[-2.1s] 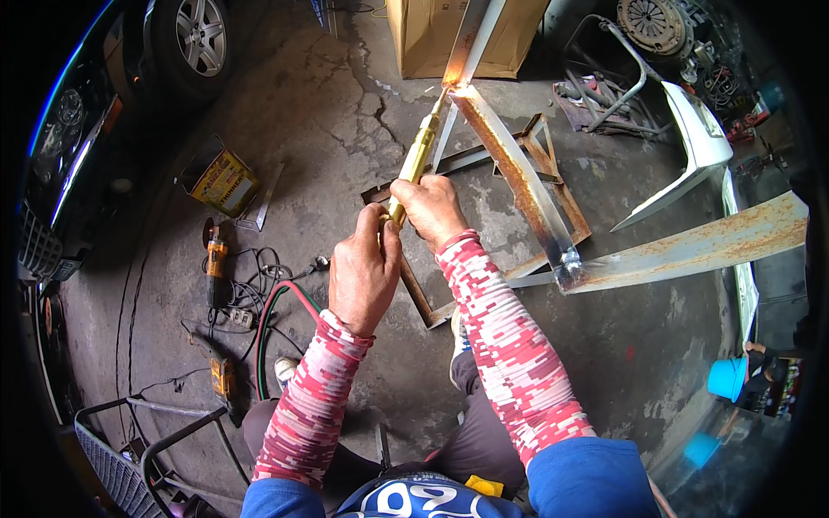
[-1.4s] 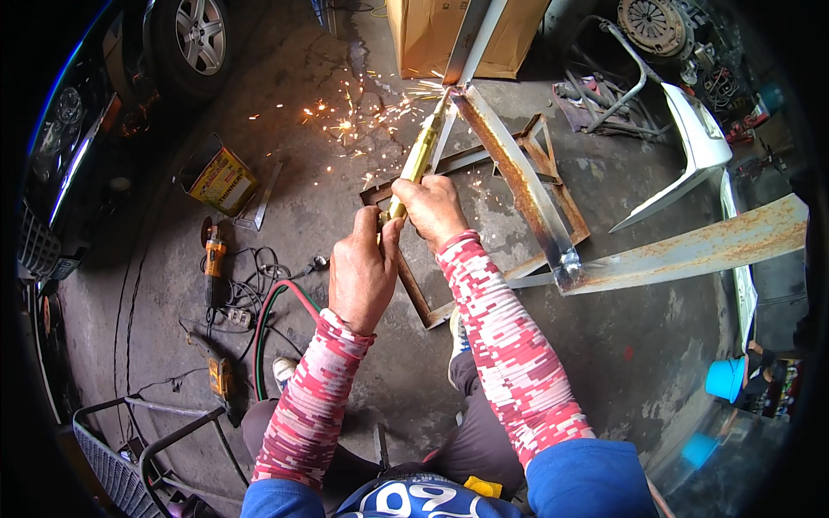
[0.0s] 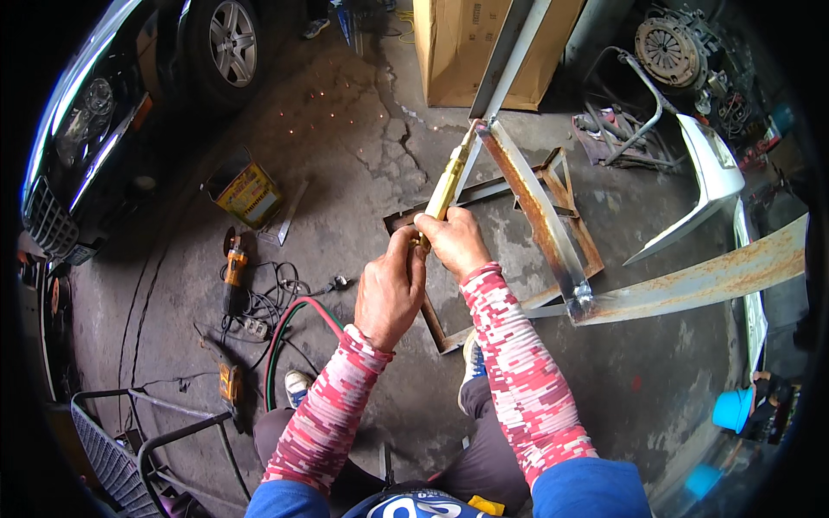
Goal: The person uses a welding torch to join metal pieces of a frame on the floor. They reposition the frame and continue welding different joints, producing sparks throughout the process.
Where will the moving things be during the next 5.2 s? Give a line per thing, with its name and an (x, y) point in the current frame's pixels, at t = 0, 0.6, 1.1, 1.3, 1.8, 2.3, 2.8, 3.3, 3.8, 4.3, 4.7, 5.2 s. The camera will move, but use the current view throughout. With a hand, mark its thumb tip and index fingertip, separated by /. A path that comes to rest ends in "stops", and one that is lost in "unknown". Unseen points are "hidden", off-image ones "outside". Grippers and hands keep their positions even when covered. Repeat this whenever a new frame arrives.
left hand: (422, 250)/(415, 231) (417, 253)/(413, 234) (420, 247)/(412, 232) (422, 247)/(413, 232) (416, 248)/(411, 235) (420, 247)/(412, 233) (419, 248)/(411, 235) (419, 247)/(411, 235) (418, 246)/(409, 232) (419, 245)/(405, 242) stops

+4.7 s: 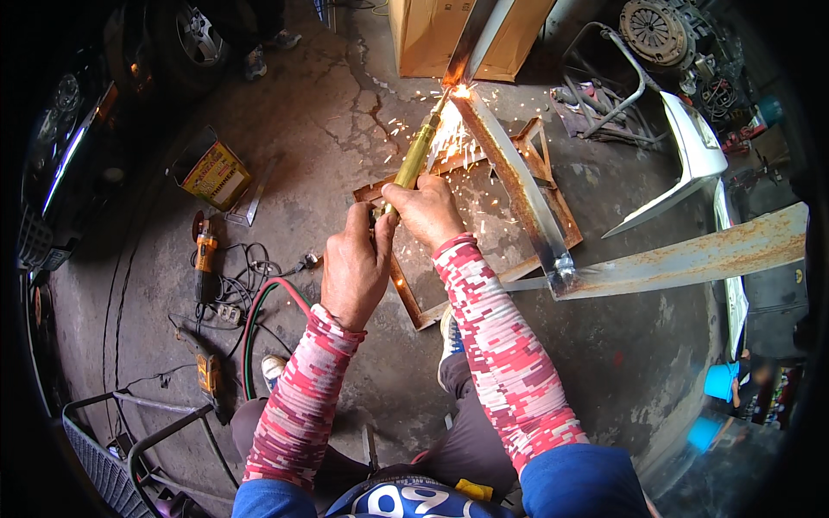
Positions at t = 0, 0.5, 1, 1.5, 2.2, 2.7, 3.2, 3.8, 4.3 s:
brass gas torch with hoses: (416, 155) (416, 157) (416, 156) (415, 155) (416, 155) (416, 153) (412, 156) (411, 159) (372, 163)
left hand: (391, 217)/(373, 219) (391, 218)/(374, 220) (390, 218)/(372, 218) (389, 219)/(371, 218) (391, 217)/(375, 211) (389, 217)/(382, 197) (384, 223)/(378, 204) (382, 224)/(378, 207) (332, 255)/(330, 243)
right hand: (387, 191)/(396, 200) (389, 190)/(396, 200) (387, 186)/(395, 194) (386, 189)/(393, 199) (387, 188)/(395, 197) (388, 186)/(396, 194) (384, 188)/(392, 197) (384, 187)/(393, 197) (337, 200)/(359, 209)

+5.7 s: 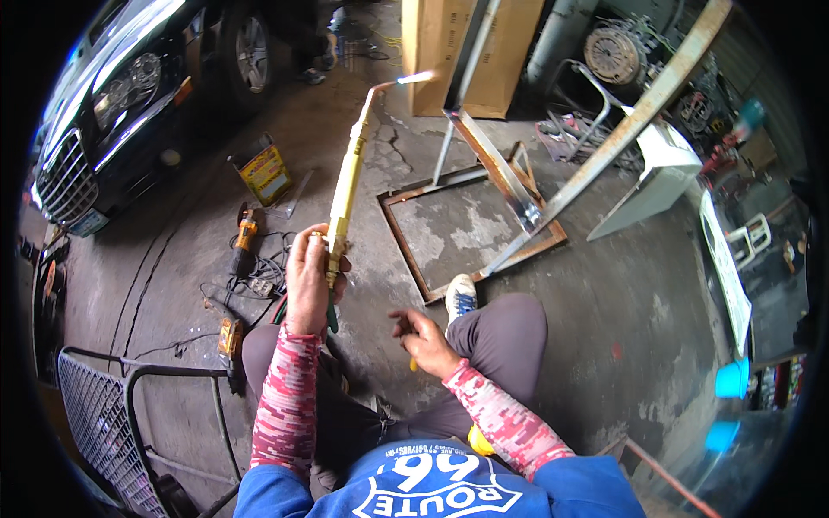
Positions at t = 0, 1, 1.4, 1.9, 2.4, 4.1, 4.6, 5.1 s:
brass gas torch with hoses: (346, 188) (304, 195) (275, 201) (311, 186) (277, 212) (280, 195) (273, 195) (247, 214)
rusty angle-iron frame: (496, 167) (496, 167) (496, 167) (496, 167) (494, 168) (480, 174) (497, 177) (502, 195)
yellow lighter: (413, 364) (404, 313) (411, 318) (637, 150) hidden hidden hidden hidden
left hand: (318, 234)/(331, 229) (301, 252)/(307, 259) (279, 250)/(276, 246) (311, 236)/(303, 230) (281, 270)/(272, 262) (279, 254)/(278, 248) (263, 249)/(274, 247) (233, 261)/(250, 255)
right hand: (404, 341)/(389, 315) (418, 299)/(416, 269) (416, 285)/(410, 277) (649, 108)/(642, 108) (648, 74)/(646, 69) outside outside (681, 18)/(675, 27)

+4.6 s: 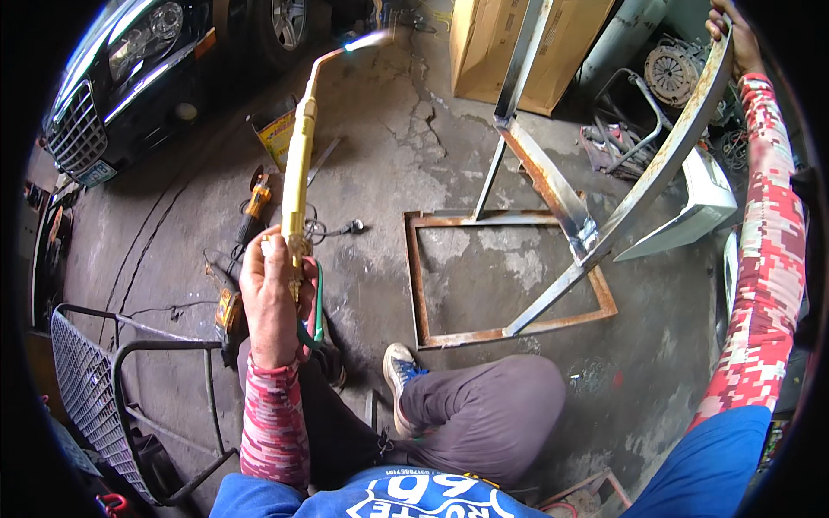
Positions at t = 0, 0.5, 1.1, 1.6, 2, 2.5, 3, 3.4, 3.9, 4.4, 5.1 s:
brass gas torch with hoses: (297, 168) (262, 187) (267, 172) (249, 170) (301, 169) (302, 177) (322, 171) (330, 177) (338, 178) (344, 176) (355, 178)
rusty angle-iron frame: (548, 184) (552, 207) (591, 243) (586, 229) (617, 273) (610, 262) (621, 269) (635, 290) stops
left hand: (277, 234)/(291, 231) (239, 244)/(260, 236) (239, 239)/(257, 230) (231, 238)/(249, 232) (267, 227)/(283, 221) (274, 227)/(290, 229) (291, 223)/(304, 221) (296, 223)/(311, 229) (301, 227)/(312, 226) (304, 225)/(316, 224) (315, 224)/(328, 224)

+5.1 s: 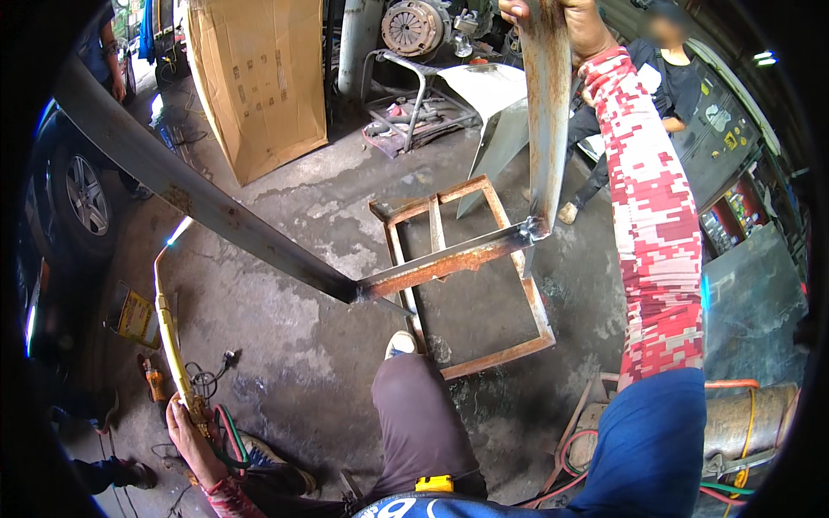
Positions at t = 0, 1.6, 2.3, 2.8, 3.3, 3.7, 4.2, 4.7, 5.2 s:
brass gas torch with hoses: (172, 347) (167, 351) (170, 348) (179, 346) (171, 349) (155, 367) (163, 446) (187, 485) (155, 427)
rusty angle-iron frame: (448, 262) (445, 262) (442, 259) (454, 257) (464, 254) (415, 247) (356, 253) (349, 276) (314, 274)
left hand: (172, 400)/(183, 392) (168, 401)/(180, 393) (170, 391)/(181, 385) (180, 387)/(190, 379) (175, 391)/(186, 383) (167, 423)/(173, 414) (196, 492)/(199, 474) outside/(229, 502) (191, 494)/(200, 476)

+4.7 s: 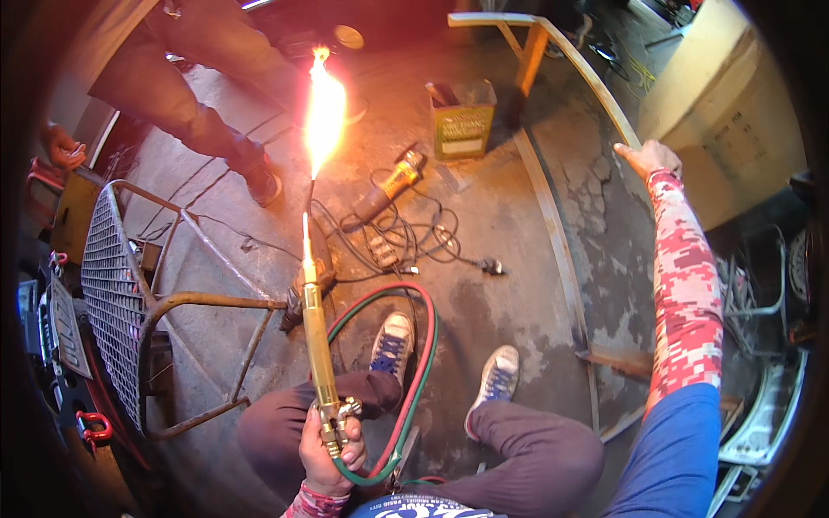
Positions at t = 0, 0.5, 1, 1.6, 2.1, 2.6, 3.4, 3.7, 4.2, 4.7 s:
brass gas torch with hoses: (316, 330) (412, 341) (449, 424) (500, 447) (540, 473) (568, 471) (599, 430) (599, 432) (600, 428) (592, 431)
rusty angle-iron frame: (624, 365) (642, 370) stops
yellow lighter: hidden hidden hidden hidden hidden (518, 498) (527, 469) (529, 469) (526, 469) (519, 471)
left hand: (305, 407)/(343, 408) (346, 437)/(380, 424) (365, 475)/(393, 461) (405, 501)/(434, 481) outside/(440, 500) (501, 504)/(520, 492) (559, 453)/(568, 441) (558, 456)/(565, 443) (542, 458)/(558, 437) (539, 460)/(553, 439)
right hand: (620, 146)/(646, 157) (565, 467)/(585, 453) (437, 486)/(445, 482) (449, 505)/(457, 497) outside/(499, 496) (578, 456)/(547, 456) (592, 417)/(555, 430) (590, 419)/(555, 433) (591, 417)/(557, 427) (584, 419)/(549, 430)

